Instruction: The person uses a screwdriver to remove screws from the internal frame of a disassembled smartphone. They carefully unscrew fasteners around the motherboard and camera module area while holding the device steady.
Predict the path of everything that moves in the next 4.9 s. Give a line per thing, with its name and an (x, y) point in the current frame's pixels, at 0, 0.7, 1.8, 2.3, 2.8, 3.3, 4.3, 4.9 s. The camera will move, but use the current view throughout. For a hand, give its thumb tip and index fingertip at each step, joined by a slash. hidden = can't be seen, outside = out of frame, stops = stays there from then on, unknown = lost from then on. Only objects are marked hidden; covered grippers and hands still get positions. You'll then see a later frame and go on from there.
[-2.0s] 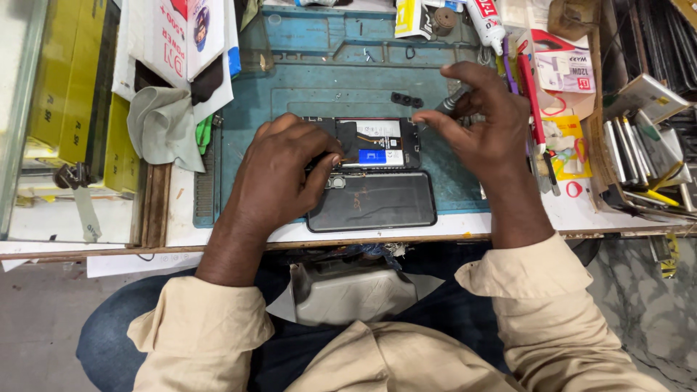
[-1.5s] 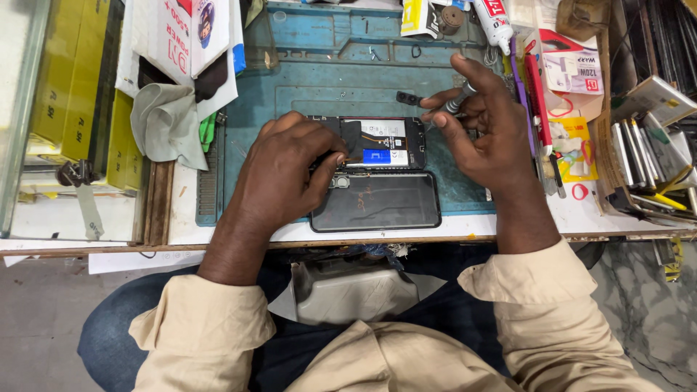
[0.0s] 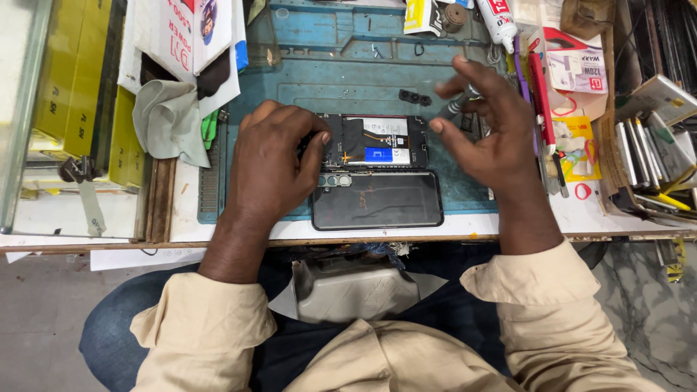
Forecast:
grey metal precision screwdriver: (456, 105) (474, 81) (368, 72) (360, 88) (365, 91) (364, 87) (348, 93) (359, 86)
left hand: (323, 136)/(321, 136) (324, 134)/(322, 135) (338, 146)/(335, 140) (341, 145)/(335, 142) (340, 146)/(335, 140) (336, 148)/(333, 144) (330, 147)/(325, 142) (329, 144)/(327, 139)
right hand: (445, 119)/(465, 60) (460, 94)/(505, 29) (360, 87)/(364, 32) (359, 103)/(350, 57) (347, 108)/(348, 58) (349, 107)/(345, 52) (338, 115)/(325, 61) (342, 105)/(347, 49)

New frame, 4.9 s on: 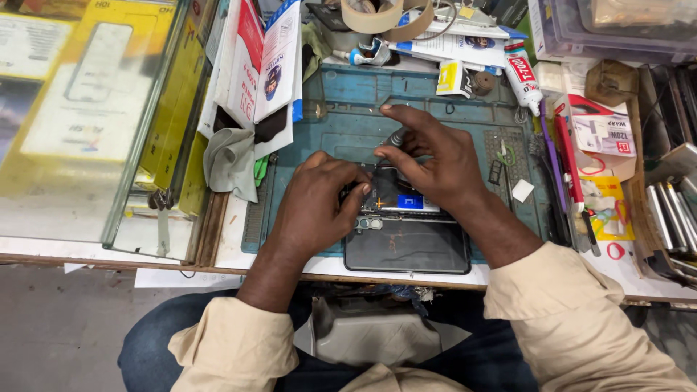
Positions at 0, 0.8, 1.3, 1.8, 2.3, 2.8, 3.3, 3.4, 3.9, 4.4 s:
right hand: (380, 155)/(388, 108) (385, 156)/(387, 108) (383, 157)/(385, 104) (392, 148)/(401, 95) (392, 154)/(398, 98) (390, 157)/(396, 104) stops

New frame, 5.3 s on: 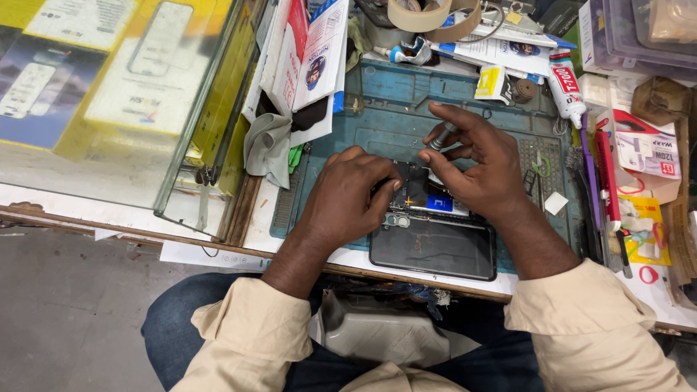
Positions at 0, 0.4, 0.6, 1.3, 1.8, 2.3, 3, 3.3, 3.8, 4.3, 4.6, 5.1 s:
grey metal precision screwdriver: (437, 142) (435, 143) (434, 143) (434, 143) (433, 143) (433, 144) (431, 145) (431, 155) (427, 159) (427, 153) (429, 155) (440, 146)
right hand: (422, 158)/(433, 105) (422, 159)/(432, 107) (420, 158)/(430, 107) (420, 157)/(430, 105) (419, 157)/(430, 104) (417, 158)/(430, 106) (416, 161)/(427, 108) (407, 176)/(422, 121) (410, 173)/(417, 130) (413, 169)/(419, 122) (414, 172)/(418, 124) (424, 159)/(438, 113)

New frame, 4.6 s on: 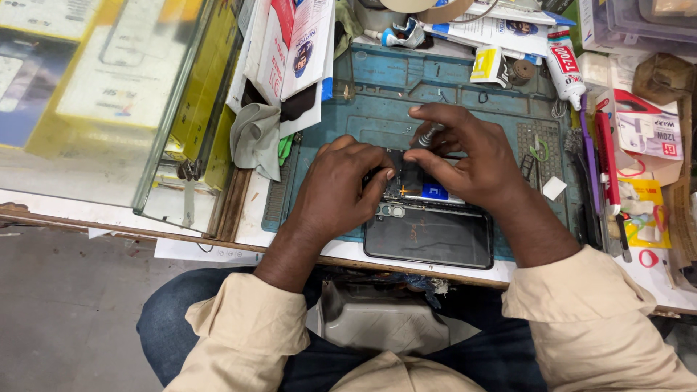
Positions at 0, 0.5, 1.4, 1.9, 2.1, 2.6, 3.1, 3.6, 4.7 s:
grey metal precision screwdriver: (425, 139) (436, 129) (480, 90) (469, 95) (467, 96) (460, 103) (441, 126) (438, 129) (442, 125)
right hand: (410, 158)/(413, 107) (419, 144)/(433, 95) (461, 102)/(513, 38) (445, 104)/(463, 82) (446, 101)/(462, 79) (442, 113)/(453, 93) (429, 138)/(442, 113) (425, 141)/(436, 117) (428, 136)/(443, 112)

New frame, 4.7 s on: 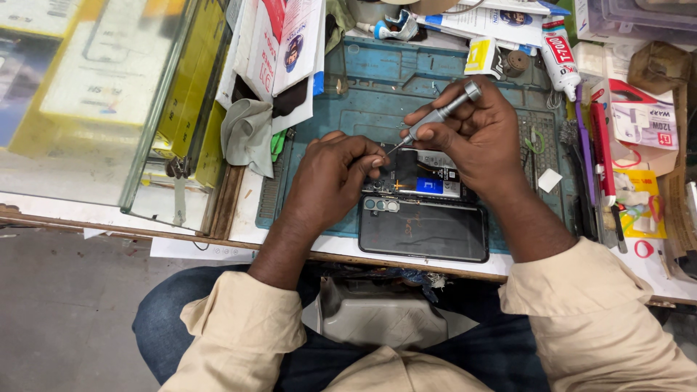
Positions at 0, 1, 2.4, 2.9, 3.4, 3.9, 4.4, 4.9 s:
grey metal precision screwdriver: (437, 115) (431, 121) (430, 122) (443, 103) (427, 115) (416, 117) (416, 118) (409, 118)
right hand: (423, 127)/(437, 102) (418, 132)/(433, 107) (417, 132)/(432, 106) (422, 117)/(452, 66) (409, 131)/(423, 83) (410, 137)/(415, 81) (398, 131)/(406, 81) (398, 132)/(403, 76)

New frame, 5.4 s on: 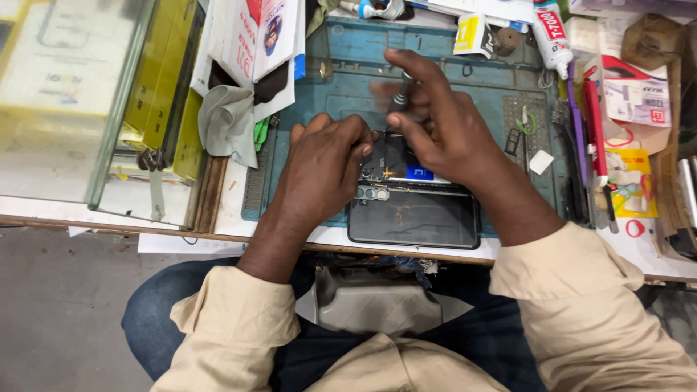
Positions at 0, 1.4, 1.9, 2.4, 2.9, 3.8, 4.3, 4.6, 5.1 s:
grey metal precision screwdriver: (401, 99) (416, 97) (437, 84) (438, 86) (425, 112) (400, 120) (396, 122) (415, 118) (402, 143)
left hand: (364, 146)/(362, 147) (370, 150)/(367, 146) (364, 148)/(366, 135) (351, 133)/(347, 131) (356, 131)/(353, 156) (352, 125)/(353, 157) (349, 124)/(353, 155) (354, 130)/(353, 126) (376, 175)/(357, 110)
right hand: (387, 116)/(392, 59) (398, 114)/(415, 53) (414, 100)/(455, 39) (410, 105)/(452, 44) (403, 128)/(443, 79) (386, 135)/(415, 98) (386, 135)/(413, 103) (396, 134)/(418, 85) (386, 164)/(381, 118)

